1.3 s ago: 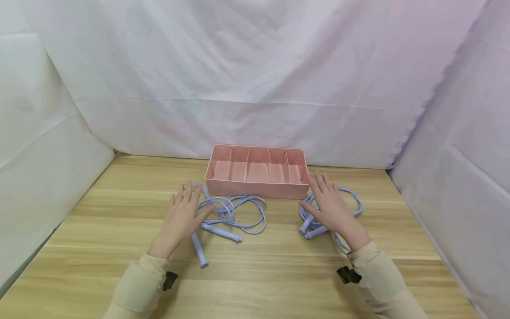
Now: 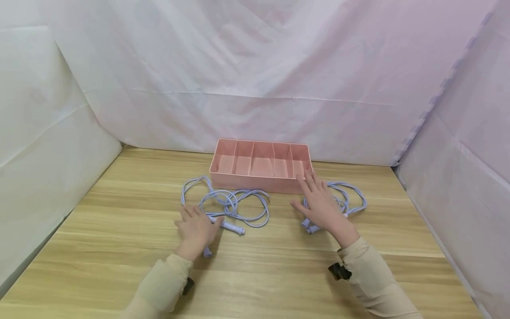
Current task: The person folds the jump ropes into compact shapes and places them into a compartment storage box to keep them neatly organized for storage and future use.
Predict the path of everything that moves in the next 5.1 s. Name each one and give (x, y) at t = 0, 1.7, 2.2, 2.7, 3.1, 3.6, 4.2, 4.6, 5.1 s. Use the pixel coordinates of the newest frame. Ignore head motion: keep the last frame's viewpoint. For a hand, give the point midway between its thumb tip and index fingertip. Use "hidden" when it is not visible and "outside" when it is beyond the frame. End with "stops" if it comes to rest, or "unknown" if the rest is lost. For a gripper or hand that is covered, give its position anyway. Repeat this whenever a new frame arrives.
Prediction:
lavender jump rope: (219, 215) (210, 212) (210, 212) (212, 204) (231, 206) (233, 209) (230, 205) (230, 202) (207, 164)
left hand: (207, 213) (183, 234) (179, 236) (200, 214) (233, 213) (239, 216) (231, 223) (229, 222) (211, 172)
right hand: (295, 188) (293, 191) (293, 193) (281, 190) (256, 181) (246, 188) (247, 183) (250, 178) (247, 167)

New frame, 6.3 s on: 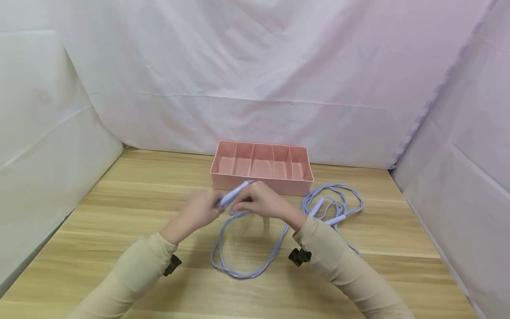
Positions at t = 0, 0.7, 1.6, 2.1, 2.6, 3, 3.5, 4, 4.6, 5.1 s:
lavender jump rope: (231, 198) (247, 215) (230, 188) (232, 190) (231, 192) (211, 177) (194, 171) (208, 176) (241, 220) (254, 225)
left hand: (221, 210) (226, 210) (224, 197) (230, 204) (229, 203) (212, 187) (195, 179) (201, 192) (218, 222) (237, 224)
right hand: (234, 212) (238, 199) (235, 188) (233, 202) (234, 201) (240, 195) (242, 206) (240, 207) (238, 200) (238, 187)

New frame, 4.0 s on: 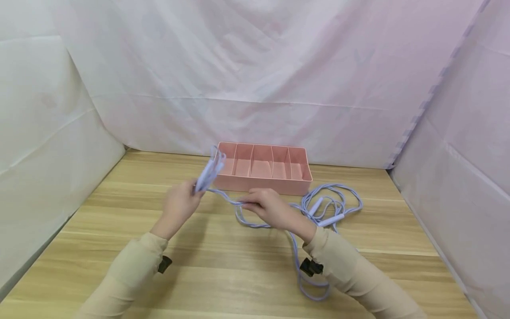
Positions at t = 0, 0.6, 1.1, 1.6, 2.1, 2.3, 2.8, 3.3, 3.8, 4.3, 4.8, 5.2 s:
lavender jump rope: (208, 175) (241, 218) (253, 223) (239, 192) (229, 183) (227, 181) (213, 176) (204, 173) (205, 174) (209, 174) (217, 185) (225, 197)
left hand: (202, 192) (218, 220) (236, 221) (228, 196) (222, 190) (221, 189) (214, 182) (205, 180) (203, 181) (204, 182) (209, 198) (212, 210)
right hand: (240, 205) (238, 198) (238, 186) unknown

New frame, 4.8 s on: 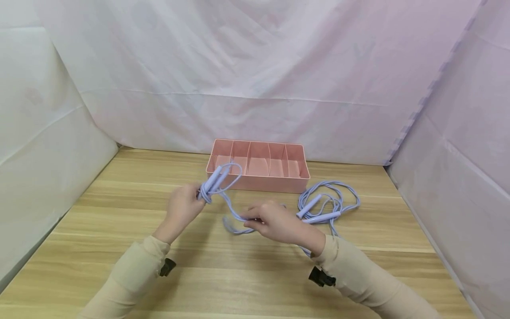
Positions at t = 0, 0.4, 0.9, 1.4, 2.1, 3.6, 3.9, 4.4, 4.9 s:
lavender jump rope: (213, 184) (221, 197) (227, 209) (230, 218) (243, 230) (243, 194) (240, 194) (236, 191) (223, 176)
left hand: (205, 198) (208, 210) (212, 217) (217, 224) (224, 228) (235, 204) (231, 201) (227, 198) (217, 187)
right hand: (241, 222) (238, 226) (235, 228) (234, 223) (236, 211) (244, 197) (248, 200) (241, 202) (244, 208)

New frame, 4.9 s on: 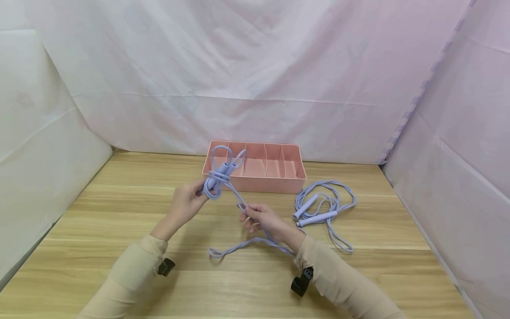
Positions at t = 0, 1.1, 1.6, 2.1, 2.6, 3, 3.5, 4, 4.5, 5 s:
lavender jump rope: (219, 177) (201, 173) (197, 173) (202, 179) (210, 188) (221, 201) (224, 209) (234, 222) (240, 231) (244, 235)
left hand: (213, 188) (197, 184) (193, 185) (197, 192) (201, 203) (209, 214) (210, 218) (214, 226) (223, 233) (223, 235)
right hand: (241, 209) (246, 216) (247, 221) (235, 232) (232, 229) (229, 224) (231, 208) (233, 200) (237, 194) (239, 191)

